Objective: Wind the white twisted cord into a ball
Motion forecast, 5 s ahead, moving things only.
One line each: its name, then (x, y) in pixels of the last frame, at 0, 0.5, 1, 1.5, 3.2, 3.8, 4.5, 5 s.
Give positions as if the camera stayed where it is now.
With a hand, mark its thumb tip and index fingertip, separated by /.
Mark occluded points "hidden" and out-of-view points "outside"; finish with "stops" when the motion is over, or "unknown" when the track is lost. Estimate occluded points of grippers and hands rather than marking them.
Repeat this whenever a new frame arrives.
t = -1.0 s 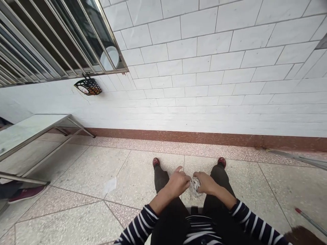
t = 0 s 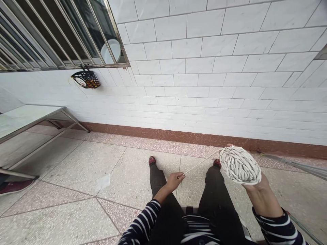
ball of white twisted cord: (240, 165) (247, 144) (249, 139) (278, 129) (263, 125) (224, 139) (199, 159) (202, 153)
left hand: (185, 176)/(184, 180) (183, 175)/(183, 177) (172, 172)/(175, 177) (169, 175)/(166, 182) outside/(195, 9) (177, 140)/(176, 143) (193, 153)/(194, 155) (191, 159)/(193, 164)
right hand: (238, 159)/(223, 145) (248, 147)/(244, 133) (250, 140)/(247, 134) (274, 136)/(284, 123) (257, 133)/(266, 118) (224, 146)/(221, 129) (203, 165)/(193, 148) (205, 159)/(202, 149)

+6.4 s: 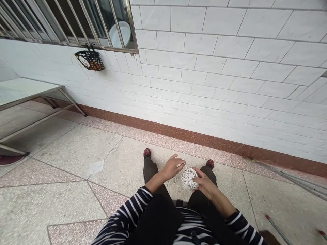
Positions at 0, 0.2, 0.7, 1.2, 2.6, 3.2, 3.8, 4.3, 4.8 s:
ball of white twisted cord: (190, 178) (191, 175) (192, 170) (199, 154) (203, 141) (214, 136) (218, 135) (221, 136) (188, 141)
left hand: (183, 166)/(186, 168) (187, 168)/(189, 170) (185, 170)/(188, 171) (185, 167)/(185, 173) (189, 156)/(190, 150) (183, 168)/(184, 173) (183, 172)/(184, 178) (181, 147)/(180, 153) (184, 148)/(185, 149)
right hand: (191, 180)/(188, 170) (192, 175)/(189, 168) (197, 165)/(194, 164) (204, 152)/(203, 149) (207, 141)/(205, 133) (217, 141)/(217, 131) (223, 139)/(224, 131) (225, 141)/(226, 128) (193, 144)/(190, 132)

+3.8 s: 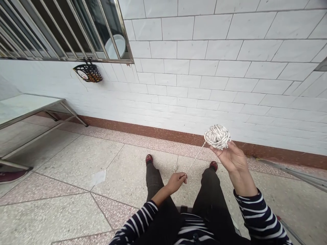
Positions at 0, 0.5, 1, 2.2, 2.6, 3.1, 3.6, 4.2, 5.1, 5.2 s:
ball of white twisted cord: (217, 137) (220, 138) (188, 145) (196, 141) (189, 167) (200, 157) (225, 126) (196, 144) (192, 168) (192, 171)
left hand: (185, 177)/(187, 183) (181, 151)/(181, 157) (185, 152)/(186, 153) (189, 179)/(188, 183) (183, 160)/(185, 163) (190, 170)/(192, 175) (183, 155)/(183, 159) (189, 161)/(190, 164) (185, 160)/(188, 161) (185, 163)/(188, 162)
right hand: (222, 142)/(222, 132) (223, 143)/(224, 130) (192, 148)/(189, 136) (198, 142)/(198, 137) (192, 171)/(188, 160) (204, 161)/(197, 146) (226, 134)/(215, 118) (199, 147)/(197, 137) (195, 168)/(190, 163) (194, 167)/(189, 164)

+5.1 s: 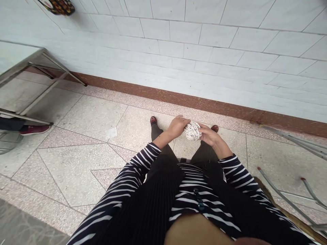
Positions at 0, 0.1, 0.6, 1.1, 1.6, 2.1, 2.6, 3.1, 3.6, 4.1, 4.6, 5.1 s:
ball of white twisted cord: (193, 131) (193, 133) (197, 129) (224, 105) (258, 100) (262, 106) (273, 108) (208, 110) (207, 108) (198, 125) (197, 126) (208, 110)
left hand: (187, 123)/(189, 124) (186, 125)/(189, 125) (187, 120)/(190, 120) (186, 122)/(184, 128) (185, 109)/(185, 113) (182, 113)/(186, 113) (172, 121)/(176, 116) (194, 120)/(197, 127) (194, 121)/(193, 126) (192, 115)/(194, 120) (188, 126)/(188, 126) (191, 124)/(191, 127)
right hand: (196, 131)/(191, 126) (195, 130)/(190, 127) (196, 133)/(197, 118) (228, 116)/(222, 87) (278, 116)/(259, 74) (283, 124)/(268, 88) (294, 121)/(274, 87) (211, 112)/(206, 101) (201, 114)/(209, 102) (201, 127)/(197, 120) (194, 125)/(196, 119) (206, 116)/(210, 102)

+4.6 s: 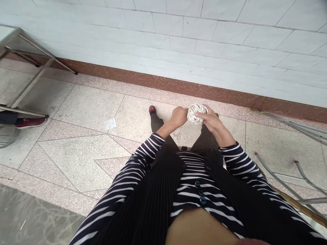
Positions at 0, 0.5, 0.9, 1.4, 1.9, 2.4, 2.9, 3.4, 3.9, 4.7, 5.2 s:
ball of white twisted cord: (197, 114) (210, 96) (221, 86) (244, 78) (220, 83) (214, 90) (246, 73) (283, 49) (257, 60) (296, 58) (256, 81)
left hand: (188, 114)/(187, 115) (191, 112)/(191, 116) (192, 107)/(192, 105) (182, 110)/(182, 114) (195, 103)/(196, 108) (202, 94)/(203, 99) (191, 108)/(192, 113) (188, 110)/(188, 113) (196, 99)/(196, 104) (217, 47)/(222, 63) (180, 112)/(181, 114)
right hand: (194, 113)/(197, 106) (207, 103)/(212, 87) (222, 93)/(219, 75) (249, 81)/(251, 47) (219, 88)/(219, 70) (218, 88)/(209, 78) (253, 79)/(253, 64) (314, 56)/outside (266, 74)/(297, 15) (311, 68)/(321, 51) (268, 89)/(274, 71)

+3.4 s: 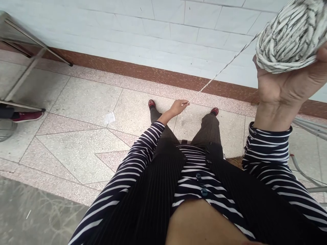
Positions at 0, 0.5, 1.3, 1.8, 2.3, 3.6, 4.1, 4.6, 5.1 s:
ball of white twisted cord: (291, 35) (263, 48) (307, 43) (260, 71) (213, 97) (213, 102) (213, 105) (212, 109) (211, 109)
left hand: (188, 104)/(188, 107) (196, 92)/(196, 97) (221, 32)/(225, 51) (179, 106)/(181, 108) (200, 99)/(201, 101) (198, 114)/(197, 119) (199, 115)/(199, 119) (201, 112)/(199, 119) (194, 106)/(195, 113)
right hand: outside (273, 60)/outside (323, 53)/outside (274, 78)/(281, 59) (214, 99)/(216, 89) (218, 105)/(214, 97) (217, 108)/(214, 101) (216, 110)/(214, 99) (216, 112)/(211, 98)

